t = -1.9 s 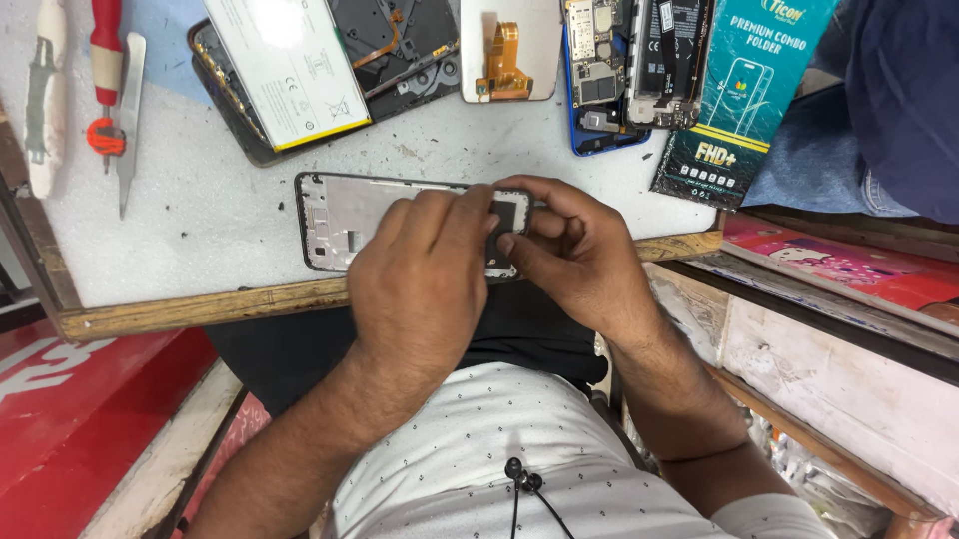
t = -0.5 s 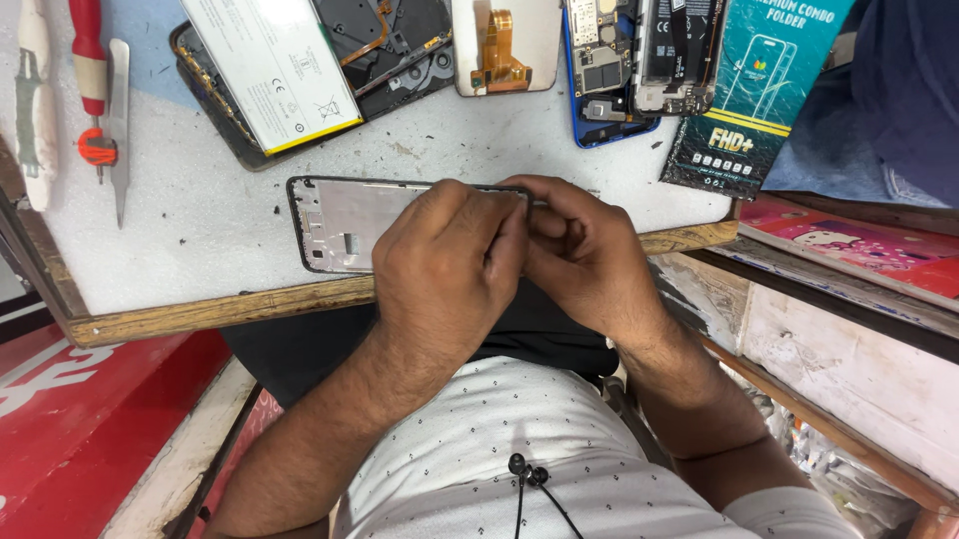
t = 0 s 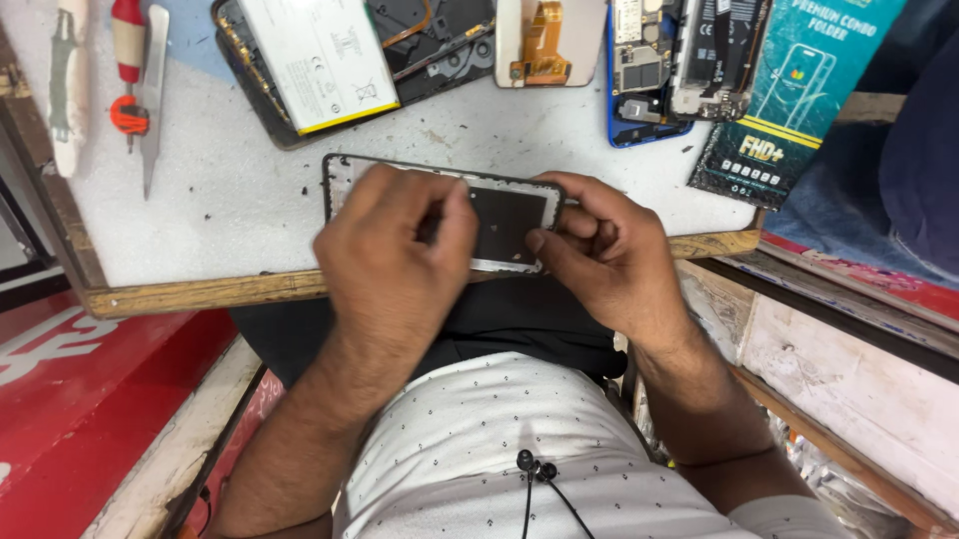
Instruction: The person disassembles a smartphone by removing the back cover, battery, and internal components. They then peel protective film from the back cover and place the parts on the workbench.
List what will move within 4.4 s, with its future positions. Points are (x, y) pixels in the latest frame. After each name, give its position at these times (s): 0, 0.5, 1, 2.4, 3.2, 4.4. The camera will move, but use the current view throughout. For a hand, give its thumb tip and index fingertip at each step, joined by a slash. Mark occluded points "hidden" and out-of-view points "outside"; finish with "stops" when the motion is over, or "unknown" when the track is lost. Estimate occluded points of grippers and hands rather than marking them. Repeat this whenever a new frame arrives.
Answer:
left hand: (459, 190)/(451, 193) (326, 163)/(313, 169) (338, 162)/(327, 159) (345, 155)/(337, 163) (345, 141)/(334, 149) (449, 204)/(439, 198)
right hand: (538, 240)/(537, 182) (514, 256)/(516, 204) (488, 270)/(492, 211) (494, 279)/(499, 218) (493, 272)/(499, 214) (505, 272)/(511, 215)

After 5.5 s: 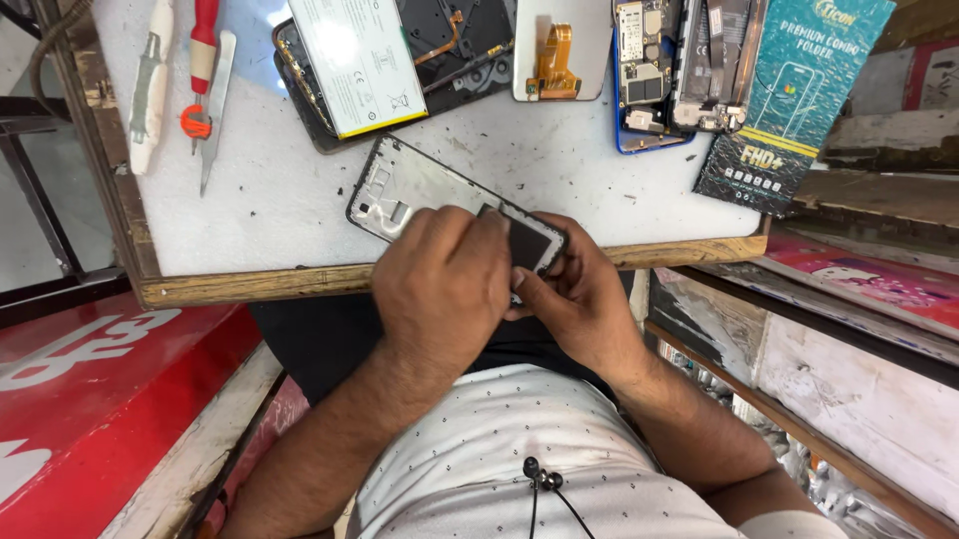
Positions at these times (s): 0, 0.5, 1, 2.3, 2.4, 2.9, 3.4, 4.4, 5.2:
silver phone frame with black rim and black square pad: (454, 213) (461, 221) (462, 249) (495, 241) (494, 237) (487, 241) (457, 151) (445, 176) (446, 174)
left hand: (490, 223)/(485, 211) (475, 214)/(471, 205) (360, 260)/(350, 252) (384, 169)/(347, 135) (384, 147)/(360, 130) (467, 170)/(488, 104) (441, 116)/(426, 90) (501, 76)/(487, 50) (482, 68)/(471, 43)
right hand: (519, 273)/(522, 222) (521, 275)/(523, 224) (528, 294)/(525, 243) (576, 297)/(581, 238) (573, 291)/(574, 239) (507, 247)/(500, 181) (498, 164)/(486, 121) (497, 189)/(498, 144) (493, 187)/(495, 143)

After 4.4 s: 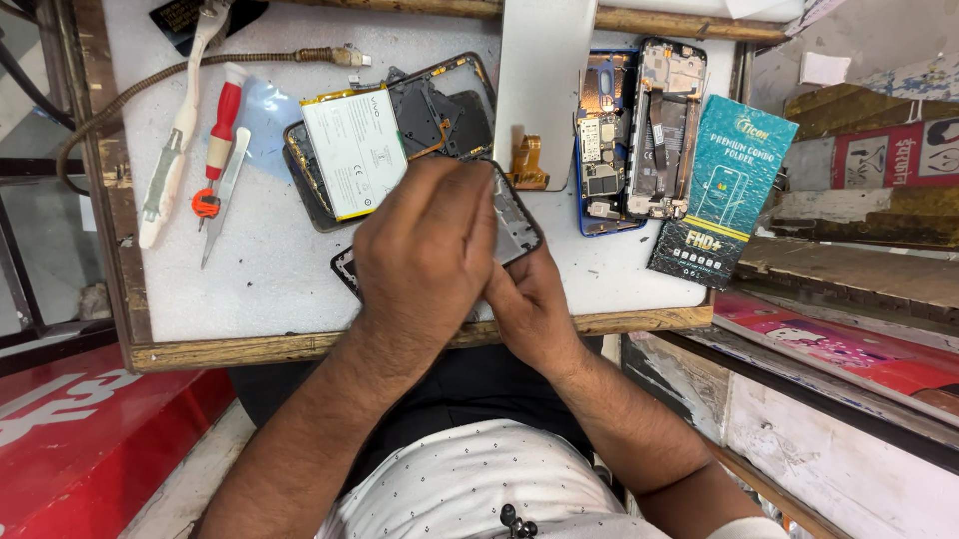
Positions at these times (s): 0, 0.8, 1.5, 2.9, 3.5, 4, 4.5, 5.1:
silver phone frame with black rim and black square pad: (439, 252) (440, 250) (436, 242) (383, 239) (444, 246) (469, 253) stops
left hand: (490, 186)/(480, 168) (475, 180)/(468, 164) (503, 209)/(503, 196) (461, 252)/(466, 233) outside (317, 207)/(310, 170) (524, 185)/(514, 167) (522, 183)/(510, 168)
right hand: (484, 264)/(485, 225) (480, 262)/(482, 224) (478, 268)/(488, 224) (441, 251)/(442, 220) (484, 241)/(477, 209) (514, 256)/(504, 227) (512, 249)/(500, 214) (512, 252)/(502, 217)

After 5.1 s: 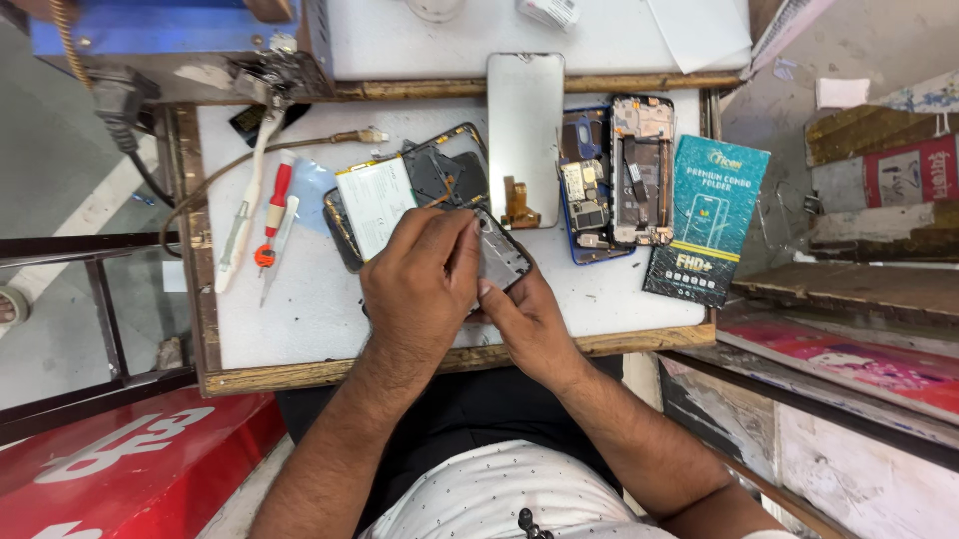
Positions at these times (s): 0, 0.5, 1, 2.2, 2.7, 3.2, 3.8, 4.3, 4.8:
left hand: (475, 224)/(463, 213) (474, 225)/(463, 214) (474, 225)/(462, 214) (490, 249)/(492, 243) (512, 290)/(516, 280) (504, 288)/(507, 275) (468, 225)/(462, 220) (492, 325)/(501, 305) (501, 461)/(512, 444)
right hand: (484, 285)/(478, 255) (485, 285)/(480, 253) (485, 285)/(485, 250) (485, 291)/(493, 251) (480, 297)/(490, 257) (482, 293)/(493, 255) (482, 293)/(492, 253) (492, 297)/(490, 263) (531, 277)/(479, 253)

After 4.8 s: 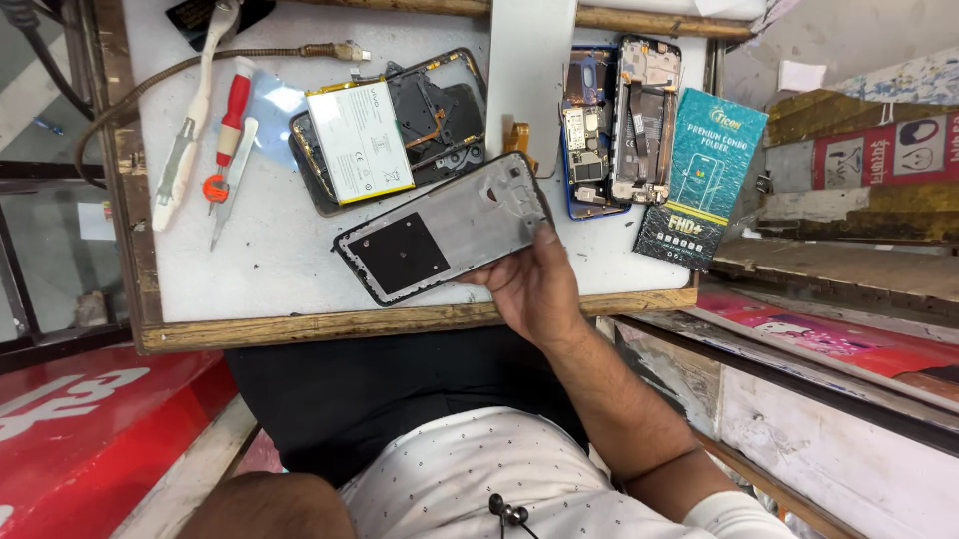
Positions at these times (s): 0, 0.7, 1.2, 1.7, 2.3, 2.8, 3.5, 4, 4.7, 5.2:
silver phone frame with black rim and black square pad: (442, 229) (507, 272) (483, 268) (481, 270) (478, 273) (485, 274) (472, 281) (478, 279) (475, 280) (469, 278)
left hand: (519, 411)/(533, 394) (450, 288)/(452, 270) (573, 273)/(568, 254) (574, 271)/(569, 254) (563, 257)/(551, 255) (478, 239)/(468, 244) (417, 223)/(408, 229) (446, 237)/(444, 236) (444, 233)/(441, 237) (554, 290)/(547, 294)
right hand: (544, 224)/(484, 199) (586, 300)/(556, 252) (554, 305)/(541, 273) (551, 306)/(542, 270) (542, 308)/(536, 282) (550, 299)/(539, 269) (533, 320)/(527, 287) (535, 319)/(527, 289) (537, 321)/(534, 282) (517, 337)/(533, 297)

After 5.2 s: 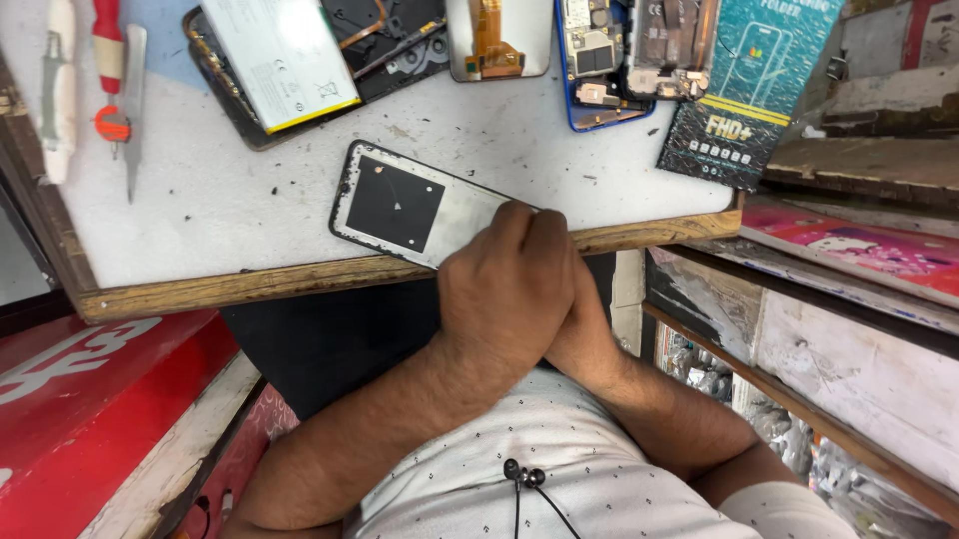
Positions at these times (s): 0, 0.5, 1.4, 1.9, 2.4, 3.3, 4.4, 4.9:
silver phone frame with black rim and black square pad: (445, 222) (446, 221) (447, 223) (452, 225) (469, 226) (441, 244) (436, 180) (436, 177)
small thin metal scraping blade: hidden hidden hidden hidden (211, 212) (386, 218) (495, 97) (490, 89)
left hand: (546, 235)/(537, 240) (547, 223)/(532, 232) (475, 178)/(464, 195) (558, 227)/(541, 229) (251, 210)/(203, 193) (405, 232)/(398, 230) (492, 112)/(482, 92) (495, 106)/(489, 99)
right hand: (506, 290)/(523, 242) (505, 293)/(516, 239) (519, 274)/(517, 230) (519, 274)/(521, 228) (561, 281)/(546, 238) (515, 304)/(495, 219) (488, 184)/(490, 127) (492, 188)/(499, 122)

